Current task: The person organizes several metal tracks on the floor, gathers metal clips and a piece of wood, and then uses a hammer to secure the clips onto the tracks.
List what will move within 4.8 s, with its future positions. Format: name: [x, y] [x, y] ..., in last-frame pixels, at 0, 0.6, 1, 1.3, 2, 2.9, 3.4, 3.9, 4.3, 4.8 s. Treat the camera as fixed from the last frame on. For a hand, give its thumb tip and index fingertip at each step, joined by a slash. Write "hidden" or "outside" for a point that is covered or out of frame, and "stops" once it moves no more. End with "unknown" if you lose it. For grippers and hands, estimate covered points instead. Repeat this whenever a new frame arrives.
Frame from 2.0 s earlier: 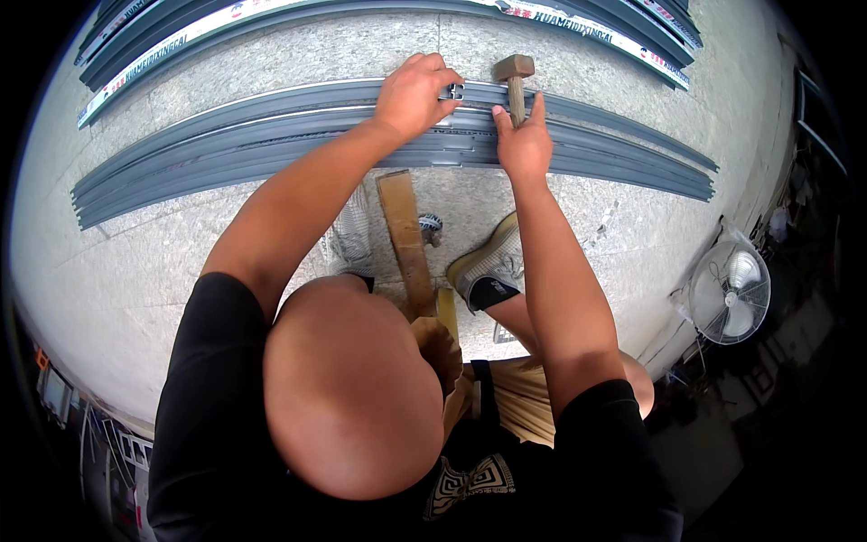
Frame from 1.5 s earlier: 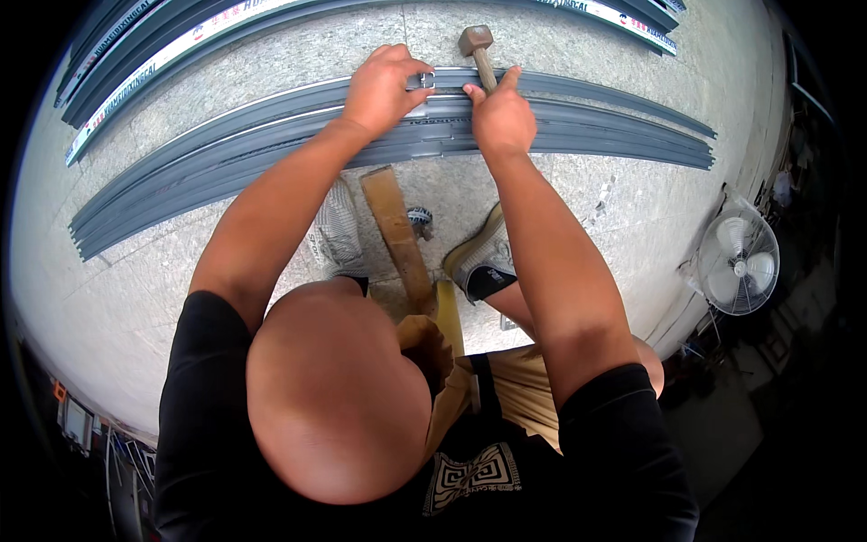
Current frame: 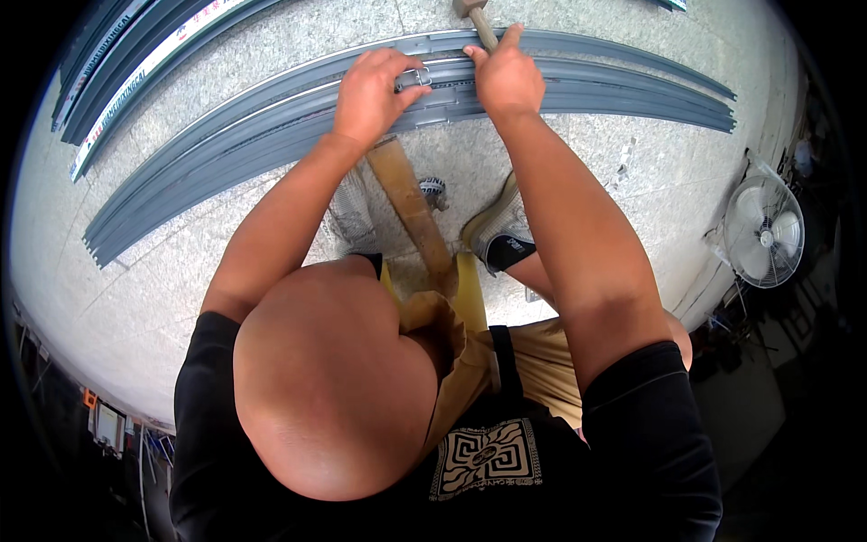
hammer with wooden handle: [478, 18] [485, 31] [487, 33] [485, 31] [478, 29] [471, 13] [471, 13] [472, 15] [508, 34] [475, 106]
left hand: [425, 86]/[417, 64] [424, 87]/[412, 64] [427, 86]/[414, 64] [426, 85]/[413, 63] [410, 85]/[404, 64] [413, 85]/[409, 65] [408, 84]/[405, 67] [393, 85]/[392, 63] [359, 88]/[355, 74] [367, 82]/[366, 72]
right hand: [468, 46]/[522, 30] [470, 47]/[524, 30] [470, 47]/[524, 30] [469, 47]/[524, 30] [461, 46]/[516, 27] [464, 46]/[518, 28] [466, 44]/[517, 29] [465, 45]/[513, 31] [498, 58]/[532, 46] [472, 135]/[488, 130]

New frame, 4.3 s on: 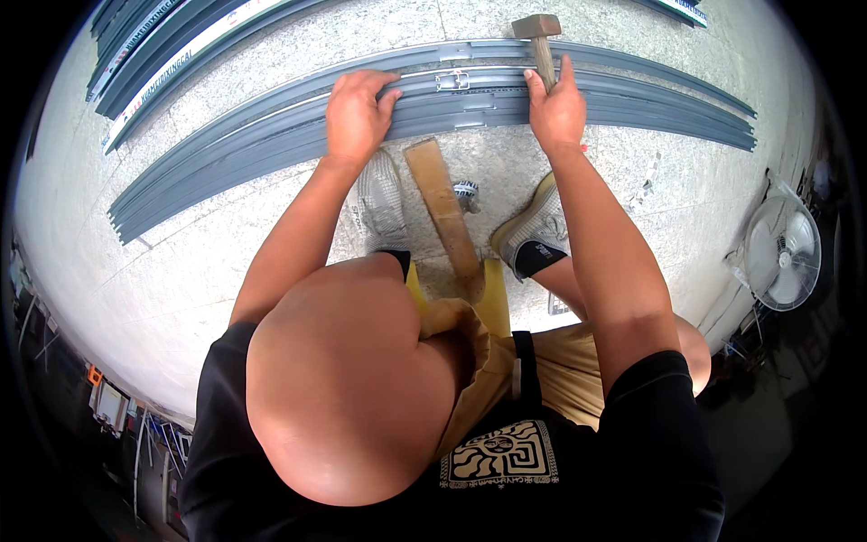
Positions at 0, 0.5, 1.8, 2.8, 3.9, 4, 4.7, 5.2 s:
hammer with wooden handle: [540, 45] [509, 111] [498, 110] [543, 76] [556, 88] [551, 85] [547, 78] [528, 57]
small metal clip: [452, 81] [452, 81] [452, 81] [452, 81] [452, 81] [452, 81] [452, 63] [450, 61]
long grey metal track: [461, 83] [461, 83] [461, 83] [456, 83] [462, 63] [459, 62] [475, 60] [475, 60]
left hand: [399, 87]/[396, 74] [406, 83]/[407, 73] [406, 79]/[410, 76] [402, 79]/[404, 73] [401, 59]/[398, 57] [402, 61]/[400, 55] [452, 72]/[449, 54] [451, 71]/[446, 52]
right hand: [531, 67]/[562, 57] [506, 139]/[521, 135] [494, 131]/[508, 128] [524, 104]/[544, 110] [530, 104]/[548, 103] [532, 103]/[545, 102] [528, 100]/[544, 100] [517, 79]/[538, 66]

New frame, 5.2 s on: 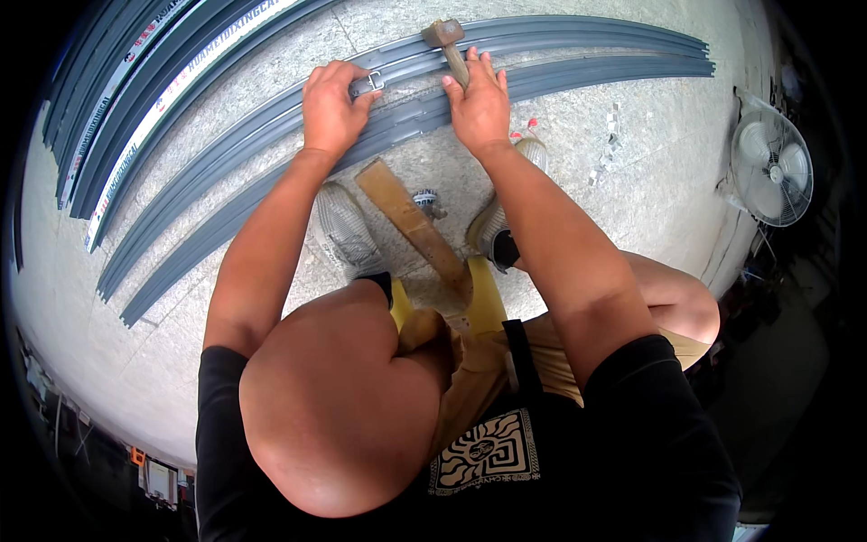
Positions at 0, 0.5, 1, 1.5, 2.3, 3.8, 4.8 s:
small metal clip: [370, 81] [360, 108] [413, 113] [411, 112] [409, 113] [414, 110] [418, 110]
left hand: [377, 89]/[366, 73] [367, 113]/[351, 97] [419, 122]/[410, 100] stops

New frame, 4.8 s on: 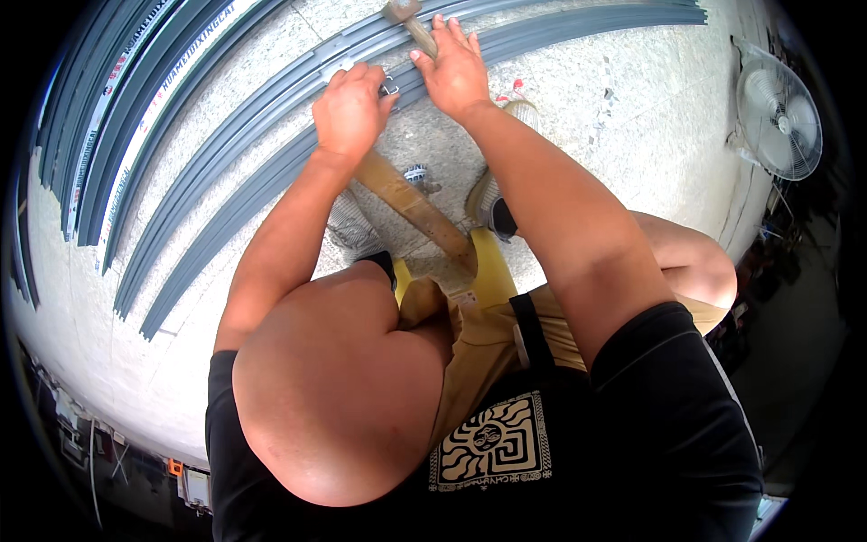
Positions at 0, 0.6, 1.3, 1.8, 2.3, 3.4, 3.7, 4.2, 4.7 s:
hammer with wooden handle: [412, 23] [402, 25] [433, 107] [424, 109] [429, 80] [427, 108] [432, 97] [433, 88] [442, 100]
left hand: [392, 95]/[379, 83] [385, 97]/[373, 84] [384, 101]/[380, 81] [385, 103]/[381, 82] [384, 99]/[373, 85] [373, 86]/[370, 85] [372, 87]/[370, 84] [372, 86]/[370, 84] [369, 94]/[367, 86]
right hand: [413, 49]/[437, 19] [408, 50]/[426, 26] [447, 130]/[458, 111] [441, 133]/[450, 117] [435, 106]/[448, 94] [433, 134]/[446, 121] [435, 125]/[448, 113] [435, 114]/[449, 105] [446, 126]/[461, 116]

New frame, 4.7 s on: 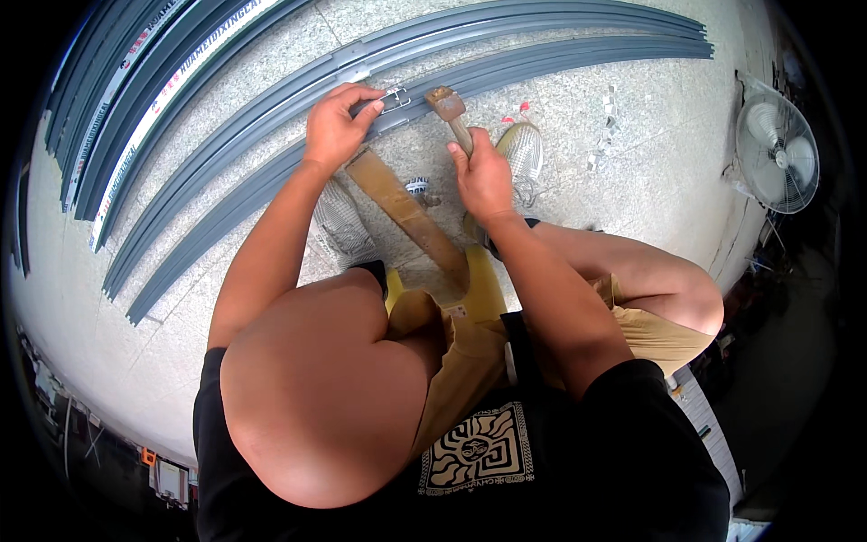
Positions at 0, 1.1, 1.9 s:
left hand: [382, 102]/[381, 94] [361, 101]/[365, 90] [380, 112]/[376, 100]
right hand: [454, 141]/[469, 133] [453, 122]/[451, 141] [459, 135]/[461, 149]

